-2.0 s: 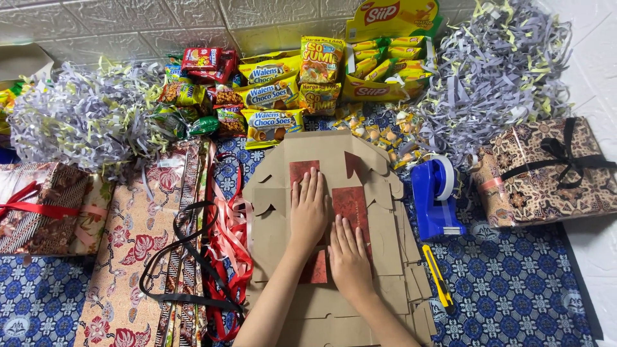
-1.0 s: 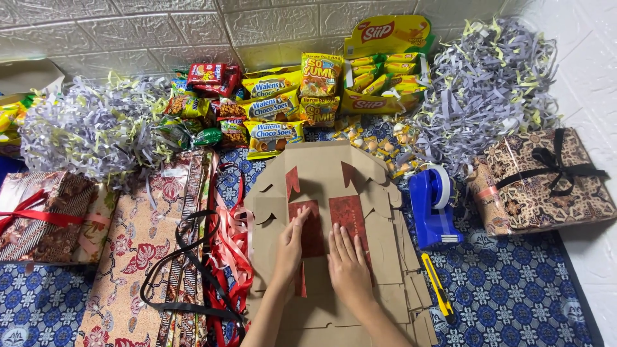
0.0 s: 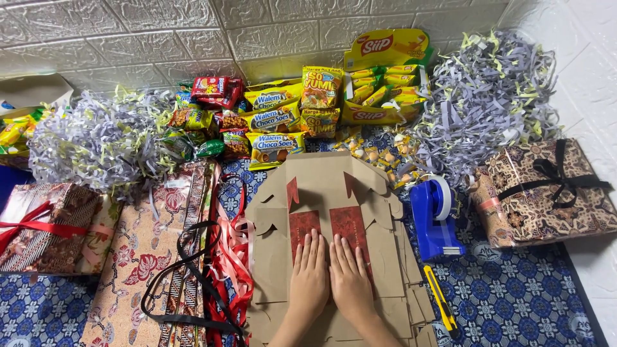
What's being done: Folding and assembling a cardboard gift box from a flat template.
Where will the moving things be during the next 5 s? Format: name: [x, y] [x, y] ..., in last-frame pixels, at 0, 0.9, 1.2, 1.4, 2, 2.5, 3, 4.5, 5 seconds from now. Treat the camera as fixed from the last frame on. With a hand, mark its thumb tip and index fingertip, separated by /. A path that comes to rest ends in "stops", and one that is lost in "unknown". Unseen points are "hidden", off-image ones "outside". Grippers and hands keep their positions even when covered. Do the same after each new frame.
left hand: [327, 264]/[321, 237] [331, 263]/[337, 236] [331, 262]/[329, 235] [334, 263]/[336, 237] stops
right hand: [332, 268]/[331, 243] [336, 269]/[333, 245] [337, 273]/[332, 249] [339, 282]/[333, 258] [336, 283]/[332, 258] [334, 282]/[332, 258] [335, 283]/[332, 259] [336, 278]/[334, 259] [344, 199]/[353, 174]

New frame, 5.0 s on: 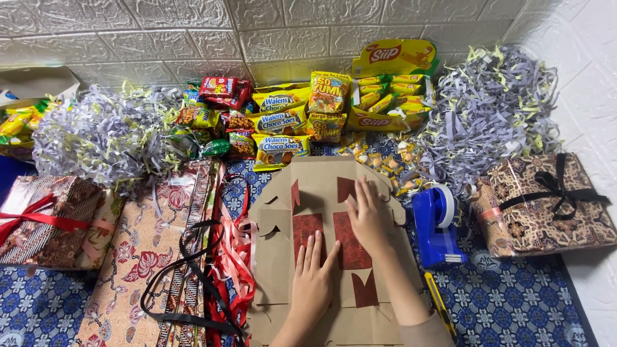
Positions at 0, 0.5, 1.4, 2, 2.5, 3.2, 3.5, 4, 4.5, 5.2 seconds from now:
brown cardboard gift box with red patterned outside: [328, 227] [328, 225] [327, 227] [330, 230] [344, 233] [334, 228] [333, 224] [336, 224] [339, 223] [346, 221]
left hand: [319, 270]/[337, 241] [322, 268]/[336, 240] [326, 266]/[324, 238] [293, 245]/[286, 226] [308, 263]/[297, 239] [332, 273]/[302, 234] [290, 262]/[286, 243] [276, 262]/[278, 253] [281, 263]/[283, 258] [286, 266]/[287, 259]
right hand: [347, 203]/[357, 178] [337, 214]/[345, 192] [332, 272]/[335, 247] [377, 266]/[378, 246] [381, 260]/[379, 245] [367, 255]/[369, 233] [357, 287]/[351, 273] [307, 325]/[319, 275] [306, 301]/[309, 289] [318, 291]/[315, 284]

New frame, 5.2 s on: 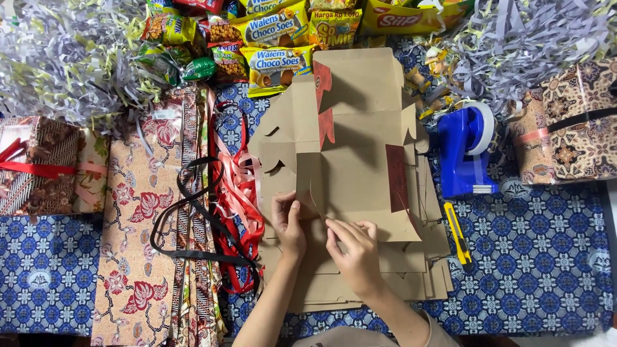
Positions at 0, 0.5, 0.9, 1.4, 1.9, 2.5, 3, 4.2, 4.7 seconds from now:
brown cardboard gift box with red patterned outside: [360, 153] [362, 153] [363, 152] [366, 152] [374, 153] [377, 157] [378, 159] [361, 152] [361, 153]
left hand: [294, 204]/[294, 196] [303, 204]/[303, 198] [309, 202]/[307, 196] [302, 198]/[297, 183] [307, 196]/[306, 185] [314, 202]/[313, 190] [316, 209]/[314, 193] [327, 208]/[309, 181] [341, 223]/[328, 179]
right hand: [330, 231]/[325, 223] [326, 230]/[322, 222] [336, 228]/[330, 216] [327, 229]/[321, 216] [325, 229]/[323, 217] [334, 222]/[338, 221] [332, 217]/[333, 213] [379, 194]/[365, 181] [402, 195]/[400, 177]

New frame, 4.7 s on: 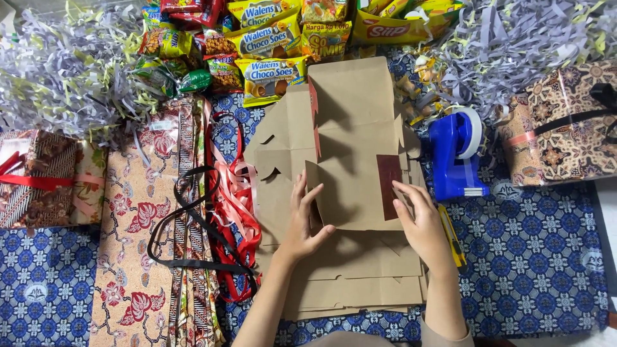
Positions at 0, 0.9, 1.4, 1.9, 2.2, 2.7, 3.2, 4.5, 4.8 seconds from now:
brown cardboard gift box with red patterned outside: [355, 159] [327, 160] stops
left hand: [337, 228]/[324, 186] [302, 207]/[304, 183] [305, 206]/[307, 182] [310, 206]/[311, 182] [307, 206]/[308, 184] stops
right hand: [396, 200]/[393, 182] [350, 223]/[370, 176] [381, 211]/[396, 184] [391, 225]/[401, 206] [369, 240]/[366, 234] [369, 224]/[359, 210] [396, 205]/[403, 181] [387, 198]/[394, 183] [392, 195]/[395, 182]

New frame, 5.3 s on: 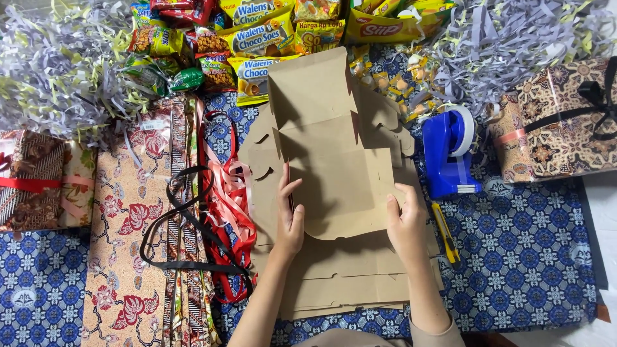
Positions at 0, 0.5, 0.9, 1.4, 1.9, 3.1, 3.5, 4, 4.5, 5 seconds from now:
brown cardboard gift box with red patterned outside: [326, 160] [325, 159] [331, 161] [335, 161] [336, 161] [337, 163] [336, 161] [341, 164] [351, 158] [351, 151]
left hand: [300, 204]/[301, 180] [300, 203]/[300, 179] [303, 209]/[301, 186] [302, 208]/[290, 181] [303, 207]/[293, 179] [295, 208]/[283, 172] [298, 209]/[287, 173] [293, 204]/[286, 172] [307, 179]/[297, 150] [299, 173]/[292, 146]
right hand: [392, 198]/[395, 187] [391, 199]/[395, 186] [389, 198]/[401, 196] [388, 195]/[396, 180] [383, 187]/[386, 176] [302, 150]/[304, 134] [290, 136]/[294, 113] [305, 162]/[299, 145] [306, 160]/[309, 149] [308, 158]/[312, 150]

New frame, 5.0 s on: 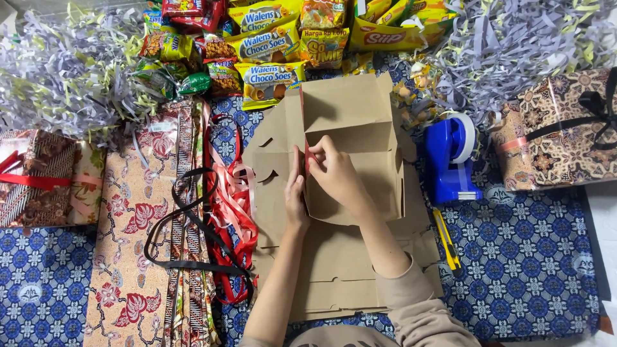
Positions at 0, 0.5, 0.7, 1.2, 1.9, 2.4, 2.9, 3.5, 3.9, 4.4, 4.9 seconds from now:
right hand: [309, 161]/[313, 153] [303, 173]/[307, 175] [307, 176]/[309, 178] [393, 152]/[419, 128] [400, 162]/[407, 123] [409, 159]/[398, 128] [409, 161]/[391, 137] [404, 164]/[389, 148] [394, 153]/[398, 152] [397, 159]/[395, 148] [388, 152]/[387, 148]

